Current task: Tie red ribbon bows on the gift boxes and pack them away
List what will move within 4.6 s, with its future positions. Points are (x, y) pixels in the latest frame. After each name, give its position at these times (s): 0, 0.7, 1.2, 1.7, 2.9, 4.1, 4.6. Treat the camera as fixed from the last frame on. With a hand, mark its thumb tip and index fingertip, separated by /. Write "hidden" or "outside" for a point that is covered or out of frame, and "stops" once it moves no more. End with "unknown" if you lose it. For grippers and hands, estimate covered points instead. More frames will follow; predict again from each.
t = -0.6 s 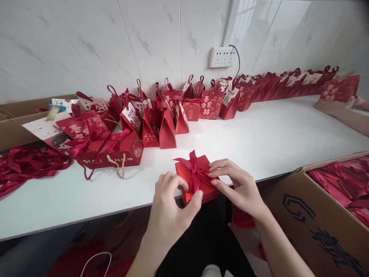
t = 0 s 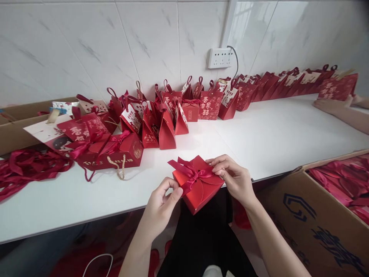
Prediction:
square red gift box with ribbon bow: (198, 183) (197, 182) (198, 182) (197, 179) (210, 163) (209, 167) (211, 168)
left hand: (181, 186)/(175, 197) (180, 188)/(176, 198) (181, 188)/(176, 198) (174, 178)/(177, 168) (196, 153)/(187, 164) (194, 154)/(185, 168) (197, 156)/(193, 164)
right hand: (215, 168)/(212, 174) (216, 166)/(214, 171) (216, 164)/(215, 171) (194, 208)/(220, 165) (225, 167)/(231, 181) (228, 157)/(228, 169) (215, 185)/(218, 147)

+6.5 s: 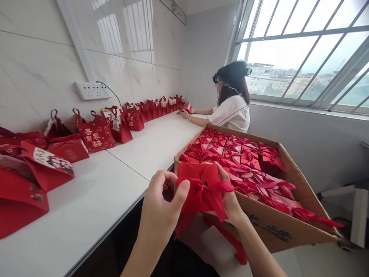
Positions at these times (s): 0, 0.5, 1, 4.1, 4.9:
square red gift box with ribbon bow: (199, 189) (203, 191) (230, 174) hidden hidden
tall red gift box with oval window: (18, 202) (18, 202) (18, 202) (18, 202) (10, 208)
left hand: (183, 178)/(178, 185) (216, 230)/(227, 221) (184, 188)/(182, 197) unknown

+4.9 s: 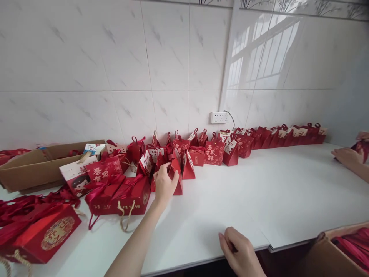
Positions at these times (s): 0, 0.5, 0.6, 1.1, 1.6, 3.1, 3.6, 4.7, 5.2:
tall red gift box with oval window: (175, 175) (181, 180) (182, 180) (193, 199) (188, 200) (189, 202) (182, 187) (185, 201) (196, 176)
left hand: (174, 171)/(170, 164) (176, 175)/(174, 172) (180, 178)/(178, 175) (182, 180)/(186, 180) (182, 175)/(183, 180) (187, 180)/(188, 182) (174, 172)/(177, 174) (172, 169)/(169, 175) (176, 173)/(180, 161)
right hand: (222, 234)/(235, 251) (221, 234)/(235, 251) (221, 234)/(235, 251) (194, 174)/(195, 167) (189, 174)/(188, 179) (191, 184)/(191, 186) (173, 204)/(181, 177) (193, 175)/(185, 183) unknown

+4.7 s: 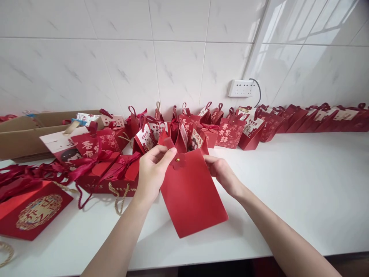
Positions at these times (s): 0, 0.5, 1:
tall red gift box with oval window: (191, 192) (210, 161) (205, 161)
left hand: (176, 149)/(172, 157) (182, 156)/(187, 140) (168, 150)/(179, 140)

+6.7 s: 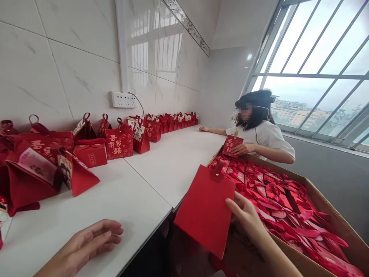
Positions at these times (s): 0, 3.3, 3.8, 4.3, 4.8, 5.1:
tall red gift box with oval window: (206, 209) (251, 150) (249, 149) (247, 150) (247, 150) hidden
red gift box with cartoon wedding couple: (77, 173) (77, 173) (77, 173) (77, 173) (77, 173) (89, 174)
right hand: (223, 197)/(218, 194) (251, 159)/(255, 159) (249, 162)/(252, 161) (195, 166)/(197, 164) (79, 182)/(92, 169) (86, 171)/(92, 172)

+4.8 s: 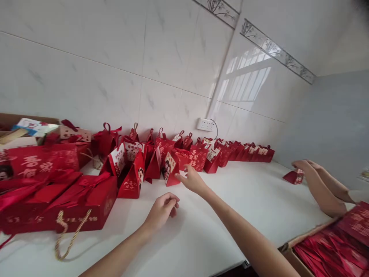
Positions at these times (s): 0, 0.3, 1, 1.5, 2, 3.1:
red gift box with cartoon wedding couple: (171, 170) (175, 170) (161, 207) (168, 239) (127, 223) (170, 218)
left hand: (177, 200)/(178, 203) (166, 191)/(168, 190) (165, 181)/(158, 182) (156, 182)/(149, 192) (150, 169)/(148, 186) (162, 185)/(171, 175)
right hand: (176, 174)/(181, 168) (180, 168)/(180, 170) (171, 193)/(169, 197) (170, 196)/(165, 205) (175, 191)/(165, 184) (175, 191)/(167, 187)

